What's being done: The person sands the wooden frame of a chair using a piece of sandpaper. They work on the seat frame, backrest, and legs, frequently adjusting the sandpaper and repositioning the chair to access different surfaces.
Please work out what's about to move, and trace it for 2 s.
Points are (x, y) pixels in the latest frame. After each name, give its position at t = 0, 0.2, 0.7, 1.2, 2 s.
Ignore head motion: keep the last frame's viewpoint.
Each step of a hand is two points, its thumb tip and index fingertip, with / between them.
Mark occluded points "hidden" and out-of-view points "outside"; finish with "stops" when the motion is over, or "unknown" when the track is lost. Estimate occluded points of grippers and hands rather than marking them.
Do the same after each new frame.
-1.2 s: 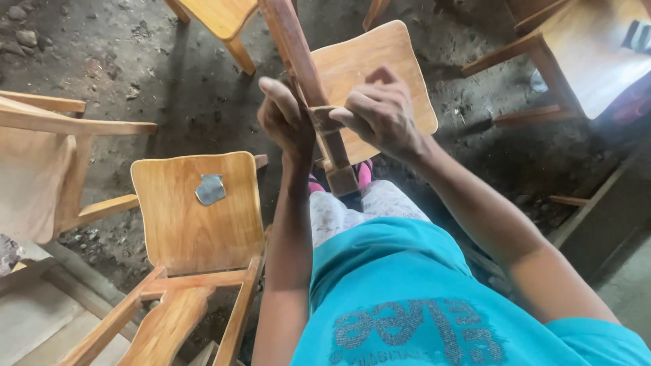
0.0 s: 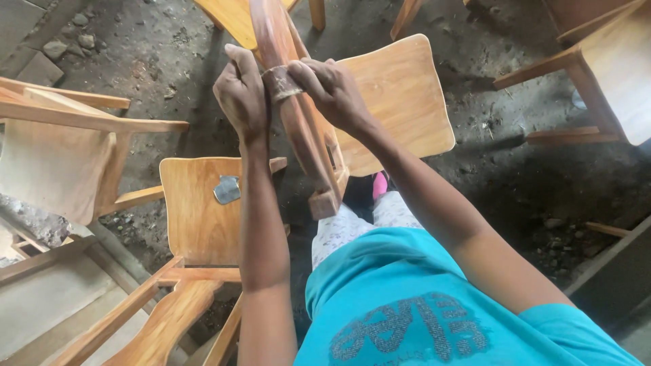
brown sandpaper strip: (282, 82) (294, 131) (281, 100) (304, 132) (359, 177)
left hand: (234, 54)/(256, 90) (245, 89)/(274, 118) (234, 65)/(264, 98) (274, 125)/(262, 122) (365, 191)/(338, 163)
right hand: (297, 75)/(307, 95) (306, 120)/(313, 130) (288, 85)/(307, 100) (328, 120)/(313, 104) (368, 194)/(366, 161)

